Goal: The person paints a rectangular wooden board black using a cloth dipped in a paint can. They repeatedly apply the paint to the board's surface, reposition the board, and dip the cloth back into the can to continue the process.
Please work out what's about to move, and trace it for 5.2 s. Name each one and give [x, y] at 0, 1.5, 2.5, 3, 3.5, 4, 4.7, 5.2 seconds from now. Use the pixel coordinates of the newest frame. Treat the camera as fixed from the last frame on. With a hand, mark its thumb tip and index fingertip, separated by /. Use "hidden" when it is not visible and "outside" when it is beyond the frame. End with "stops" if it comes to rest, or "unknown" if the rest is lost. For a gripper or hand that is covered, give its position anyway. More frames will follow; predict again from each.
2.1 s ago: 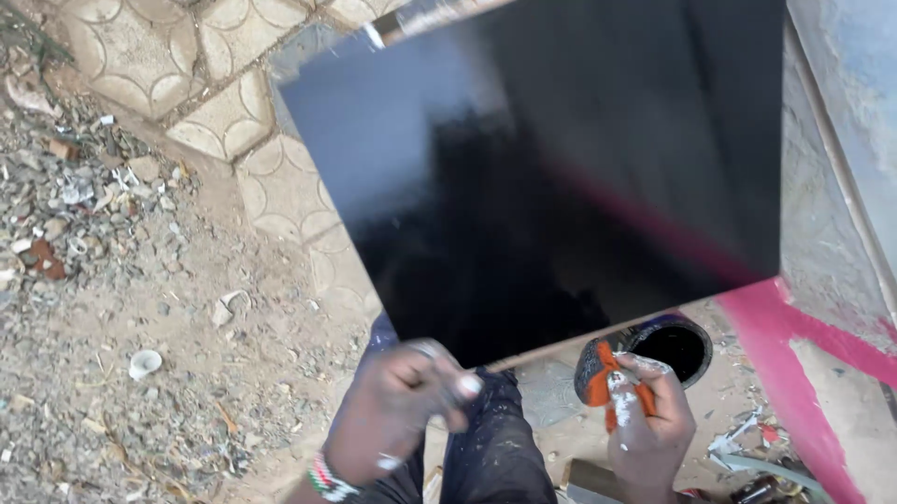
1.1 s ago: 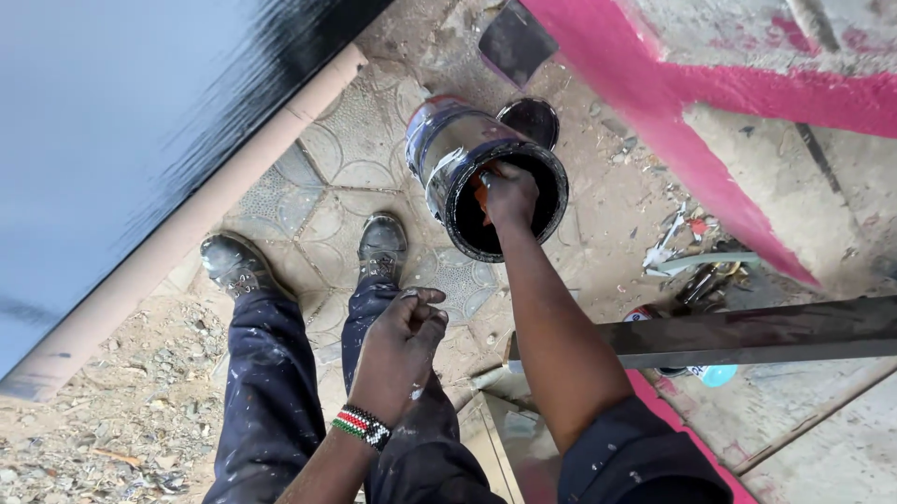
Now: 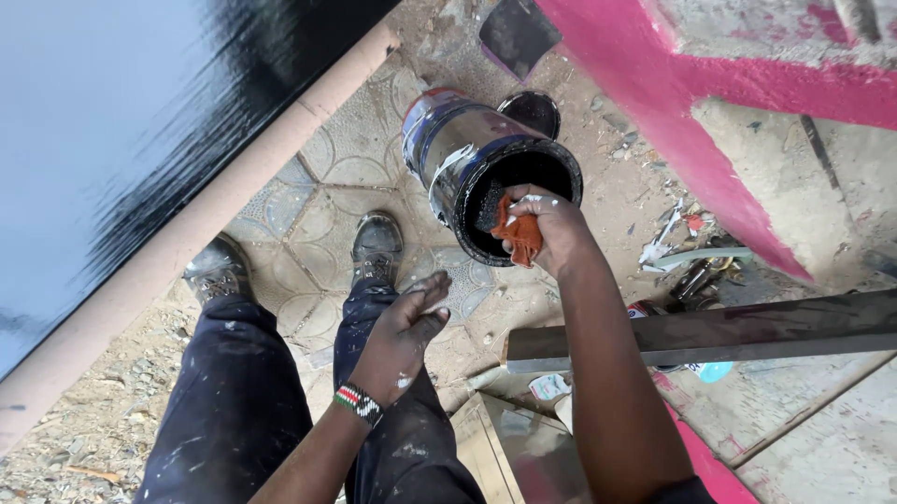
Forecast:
orange cloth pad soaked in black paint: [510, 224] [499, 226] [305, 265] outside outside [119, 208] outside outside
left hand: [450, 310]/[445, 274] [446, 286]/[451, 239] [307, 313]/[311, 248] [291, 339]/[297, 290] [280, 364]/[263, 265] outside unknown
right hand: [507, 210]/[505, 193] [501, 197]/[504, 211] [315, 241]/[313, 181] [15, 356]/[25, 385] outside [149, 207]/[155, 213] outside outside

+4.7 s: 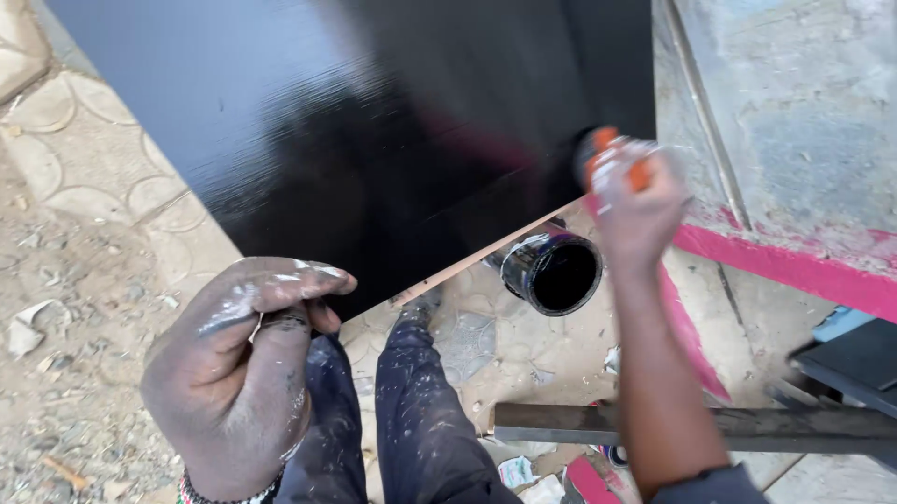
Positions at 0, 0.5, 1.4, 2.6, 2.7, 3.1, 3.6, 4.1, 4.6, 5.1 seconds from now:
orange cloth pad soaked in black paint: [604, 158] [450, 212] [676, 83] [619, 54] [476, 104] [155, 371] [550, 303] [512, 275] [518, 278] [539, 285]
left hand: [297, 300]/[330, 293] [127, 249]/[160, 239] [112, 177]/[65, 135] [78, 157]/[75, 140] [11, 155]/[30, 141] outside [526, 347]/[519, 356] [519, 328]/[513, 316] [520, 322]/[512, 313] [517, 320]/[511, 312]
right hand: [629, 162]/[622, 161] [475, 209]/[469, 218] [693, 80]/[701, 75] [627, 47]/[631, 49] [498, 93]/[491, 111] [178, 367]/[157, 365] [556, 306]/[559, 293] [521, 263]/[527, 260] [519, 261]/[524, 257] [543, 275]/[543, 277]

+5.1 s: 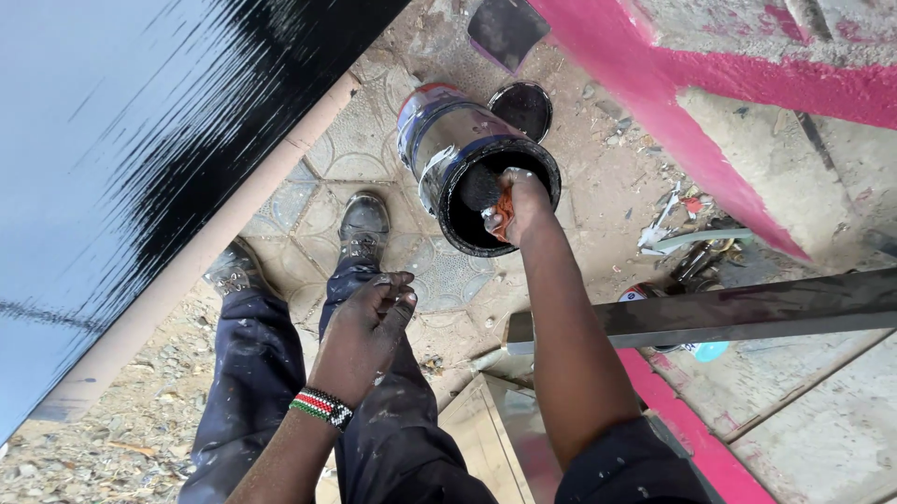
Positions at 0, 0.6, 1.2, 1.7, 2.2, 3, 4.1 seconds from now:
orange cloth pad soaked in black paint: [491, 200] [480, 189] [486, 220] [493, 215] [441, 203] outside outside
left hand: [410, 295]/[410, 278] [404, 295]/[405, 280] [409, 292]/[410, 277] [398, 302]/[404, 287] outside unknown
right hand: [493, 186]/[496, 188] [483, 166]/[483, 156] [483, 204]/[488, 206] [489, 189]/[493, 205] [471, 168]/[413, 162] outside outside

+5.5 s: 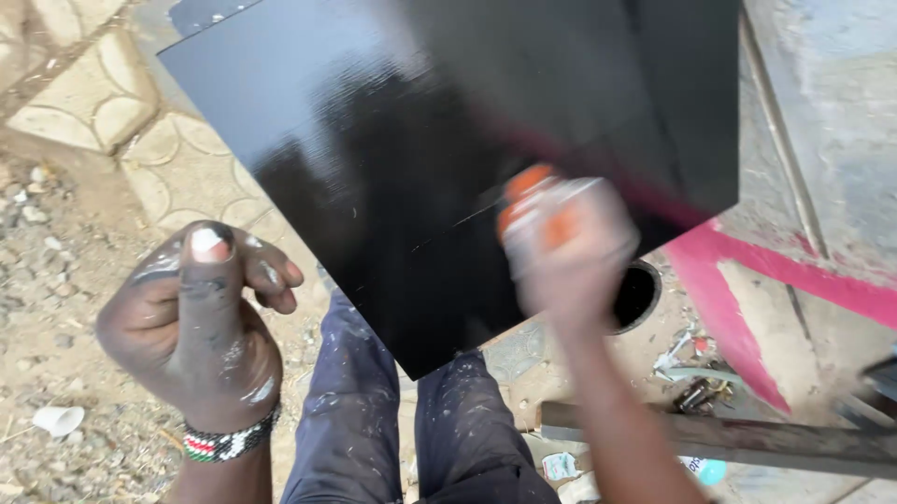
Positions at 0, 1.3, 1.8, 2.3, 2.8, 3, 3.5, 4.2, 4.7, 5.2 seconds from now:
orange cloth pad soaked in black paint: [530, 202] [367, 243] [778, 35] [285, 351] [621, 343] [615, 335] [572, 287] [574, 290] [592, 311] [602, 318]
left hand: [213, 228]/[256, 306] [157, 236]/[234, 323] [152, 222]/[230, 297] [240, 375]/[309, 390] [651, 402]/[634, 408] [631, 368]/[622, 370] [610, 352]/[589, 328] [599, 339]/[577, 319] [577, 334]/[564, 319] [561, 338]/[555, 306]
right hand: [543, 200]/[545, 214] [361, 260]/[360, 262] [792, 21]/[798, 17] [283, 370]/[284, 376] [635, 351]/[637, 333] [624, 338]/[626, 326] [579, 283]/[583, 277] [578, 280]/[578, 273] [598, 304]/[596, 296] [604, 307]/[604, 310]

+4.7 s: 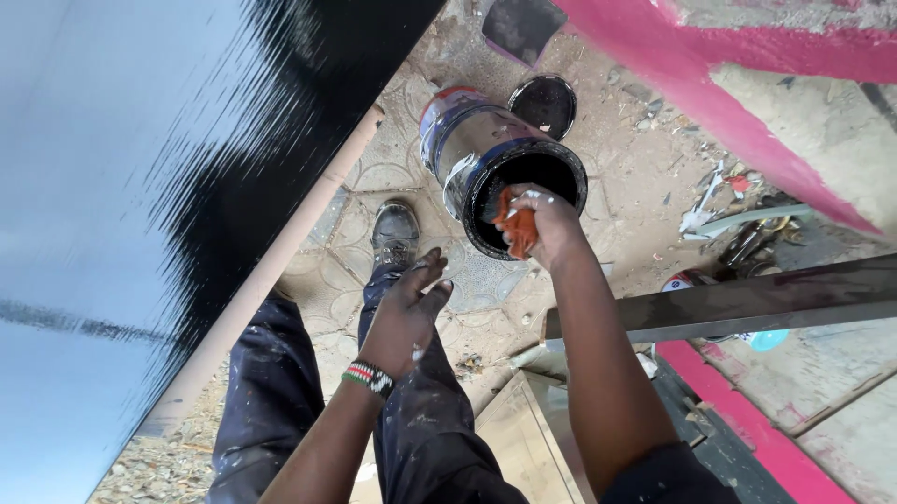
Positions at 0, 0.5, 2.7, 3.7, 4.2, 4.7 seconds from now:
orange cloth pad soaked in black paint: [509, 218] [516, 226] outside outside outside hidden
left hand: [445, 280]/[440, 257] [461, 276]/[451, 230] unknown
right hand: [513, 206]/[511, 195] [514, 212]/[517, 214] outside outside outside outside

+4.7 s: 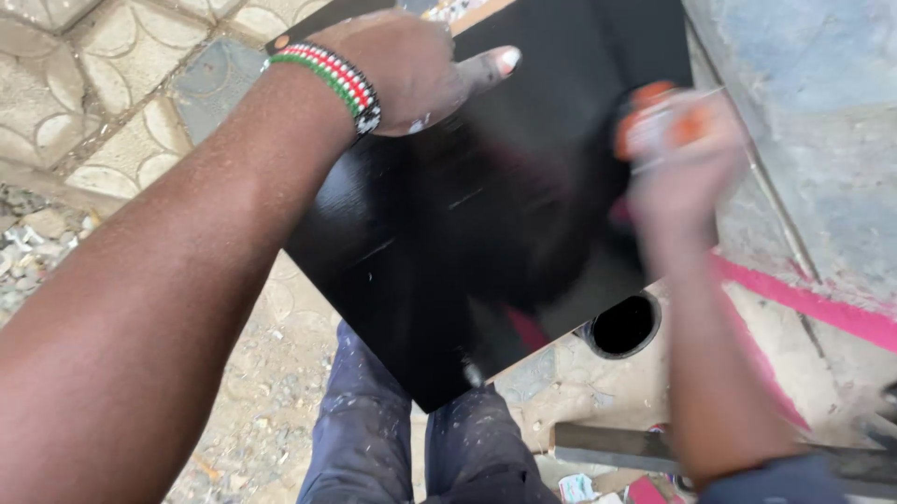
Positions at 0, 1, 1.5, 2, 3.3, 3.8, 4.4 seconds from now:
orange cloth pad soaked in black paint: [652, 119] [387, 195] [257, 225] [561, 55] [190, 345] outside outside
left hand: [505, 67]/[406, 116] [513, 45]/[414, 88] [521, 10]/[402, 98] outside/[392, 66] outside outside outside
right hand: [620, 132]/[612, 119] [384, 195]/[394, 230] [245, 267]/[250, 252] [544, 66]/[560, 61] [215, 335]/[202, 326] outside outside

